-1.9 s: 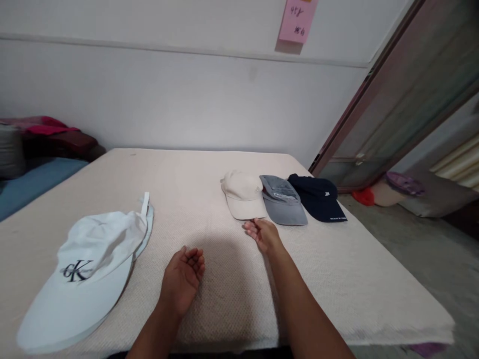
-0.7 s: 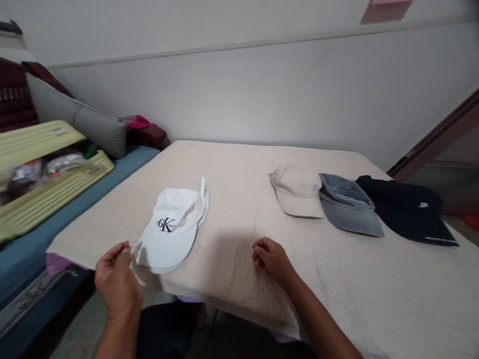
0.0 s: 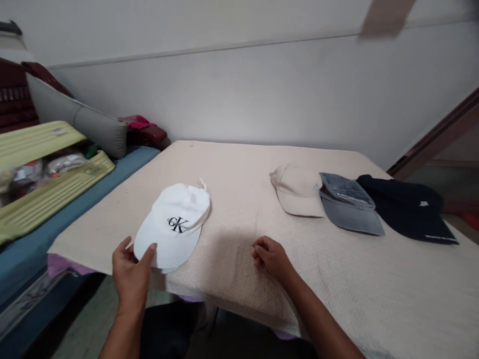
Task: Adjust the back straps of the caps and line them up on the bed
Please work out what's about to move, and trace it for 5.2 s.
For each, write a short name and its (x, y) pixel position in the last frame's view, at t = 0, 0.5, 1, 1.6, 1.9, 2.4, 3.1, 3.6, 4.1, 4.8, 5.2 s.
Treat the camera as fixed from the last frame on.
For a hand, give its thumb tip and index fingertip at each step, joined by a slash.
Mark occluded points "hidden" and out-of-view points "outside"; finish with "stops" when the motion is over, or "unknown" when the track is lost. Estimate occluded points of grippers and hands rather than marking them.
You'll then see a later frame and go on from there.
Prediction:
white cap with CK logo: (174, 222) (273, 241) (287, 288) (298, 324) (298, 329) (294, 330) (294, 332) (292, 330) (293, 332) (293, 336) (294, 338)
left hand: (158, 243)/(134, 235) (232, 267)/(235, 249) (251, 249)/(259, 253) (279, 272)/(283, 262) (283, 261)/(287, 263) (280, 262)/(281, 266) (280, 265)/(282, 269) (278, 263)/(281, 266) (279, 263)/(280, 266) (284, 269)/(281, 275) (284, 271)/(278, 279)
right hand: (255, 247)/(255, 248) (295, 225)/(279, 226) (316, 236)/(305, 237) (321, 257)/(312, 253) (308, 255)/(303, 272) (302, 269)/(305, 282) (305, 276)/(303, 282) (302, 274)/(301, 279) (300, 275)/(302, 282) (299, 277)/(299, 284) (298, 279)/(299, 284)

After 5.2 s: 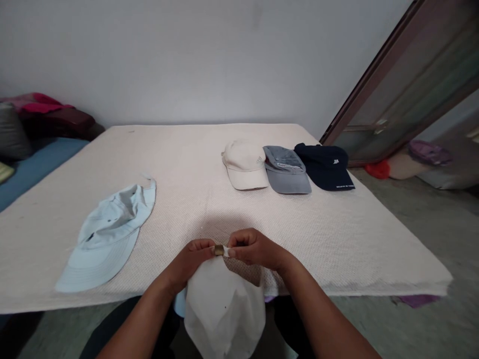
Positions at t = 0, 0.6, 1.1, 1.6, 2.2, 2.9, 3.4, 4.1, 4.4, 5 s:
white cap with CK logo: (225, 306) (226, 309) (227, 311) (227, 312) (229, 309) (232, 305) (233, 306) stops
left hand: (220, 248)/(216, 256) (221, 251)/(218, 259) (223, 253)/(218, 261) (224, 253)/(227, 260) (224, 260)/(230, 252) (219, 255)/(219, 249) (220, 251)/(221, 255) (227, 265)/(225, 262) (223, 257)/(225, 260) (225, 259)/(228, 258)
right hand: (228, 253)/(232, 256) (230, 254)/(230, 252) (231, 257)/(229, 256) (230, 257)/(221, 249) (224, 251)/(219, 247) (234, 248)/(242, 255) (232, 248)/(238, 254) (229, 259)/(234, 262) (234, 244)/(234, 252) (235, 257)/(231, 252)

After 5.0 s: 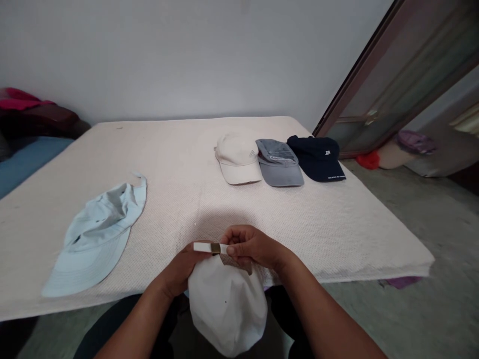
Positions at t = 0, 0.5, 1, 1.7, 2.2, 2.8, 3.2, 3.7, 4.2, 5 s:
left hand: (218, 253)/(221, 253) (224, 258)/(228, 260) (219, 240)/(227, 251) (225, 240)/(237, 252) (225, 262)/(231, 254) (223, 242)/(226, 250) (222, 249)/(229, 256) (225, 265)/(230, 253) (223, 258)/(229, 250) (228, 256)/(233, 248)
right hand: (227, 251)/(223, 247) (223, 259)/(216, 250) (228, 256)/(222, 248) (234, 257)/(226, 249) (238, 262)/(228, 252) (239, 254)/(236, 251) (235, 257)/(236, 256) (233, 255)/(238, 257) (229, 252)/(225, 244) (229, 257)/(224, 250)

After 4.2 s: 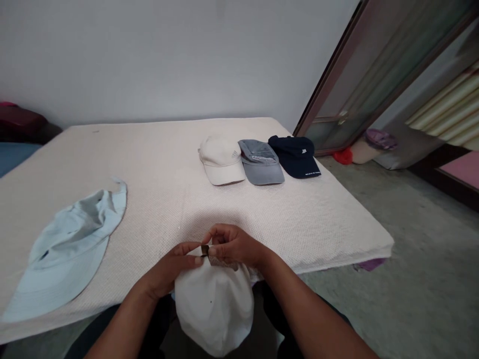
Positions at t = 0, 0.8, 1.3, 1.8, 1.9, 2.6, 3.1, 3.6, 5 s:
white cap with CK logo: (214, 303) (211, 301) (196, 262) (272, 231) (300, 217) (321, 213) stops
light blue cap: (67, 249) (67, 249) (67, 249) (67, 249) (67, 249) (67, 249) (67, 249) (22, 251) (36, 289)
left hand: (204, 260)/(212, 251) (210, 257)/(216, 249) (177, 218)/(180, 216) (211, 219)/(218, 213) (215, 223)/(222, 218) (216, 226)/(218, 224) (134, 228)/(134, 224) (41, 262)/(28, 258) (91, 323)/(107, 278)
right hand: (210, 253)/(206, 246) (211, 258)/(206, 252) (244, 242)/(235, 241) (309, 212)/(301, 207) (336, 207)/(327, 201) (371, 205)/(366, 198) (199, 248)/(192, 251) (165, 256)/(159, 259) unknown

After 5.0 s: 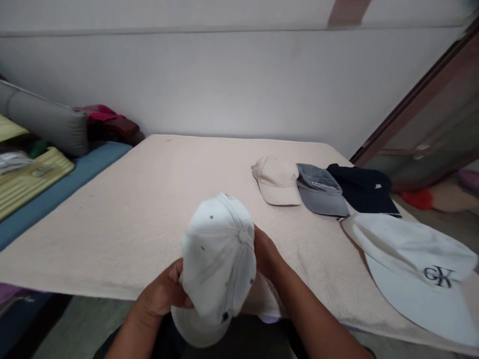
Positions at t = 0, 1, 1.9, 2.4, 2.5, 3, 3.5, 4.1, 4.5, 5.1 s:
light blue cap: (217, 264) (337, 332) (307, 318) (312, 318) (312, 319) (312, 316) (314, 315) (313, 314) (313, 315) (314, 319)
left hand: (192, 305)/(200, 268) (263, 274)/(268, 265) (261, 256)/(267, 251) (268, 254)/(271, 261) (269, 256)/(270, 261) (266, 256)/(269, 260) (268, 258)/(270, 261) (268, 256)/(270, 260) (271, 257)/(272, 261) (272, 260)/(274, 265)

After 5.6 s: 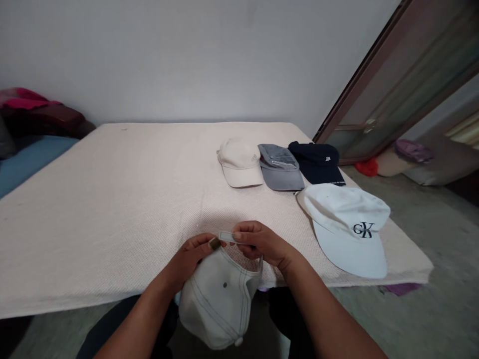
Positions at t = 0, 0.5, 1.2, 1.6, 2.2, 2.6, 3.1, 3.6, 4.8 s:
light blue cap: (218, 294) (218, 294) (218, 295) (218, 298) (218, 301) (219, 303) (219, 305) (217, 301) (219, 305)
left hand: (217, 242)/(223, 242) (218, 242)/(222, 238) (220, 242)/(224, 242) (221, 246)/(222, 253) (223, 248)/(221, 259) (224, 251)/(222, 262) (224, 256)/(232, 254) (219, 251)/(227, 249) (217, 245)/(223, 252)
right hand: (235, 235)/(236, 243) (228, 239)/(231, 248) (229, 244)/(233, 252) (230, 250)/(237, 255) (230, 252)/(234, 257) (231, 256)/(233, 258) (230, 258)/(221, 249) (228, 239)/(220, 242) (220, 254)/(221, 248)

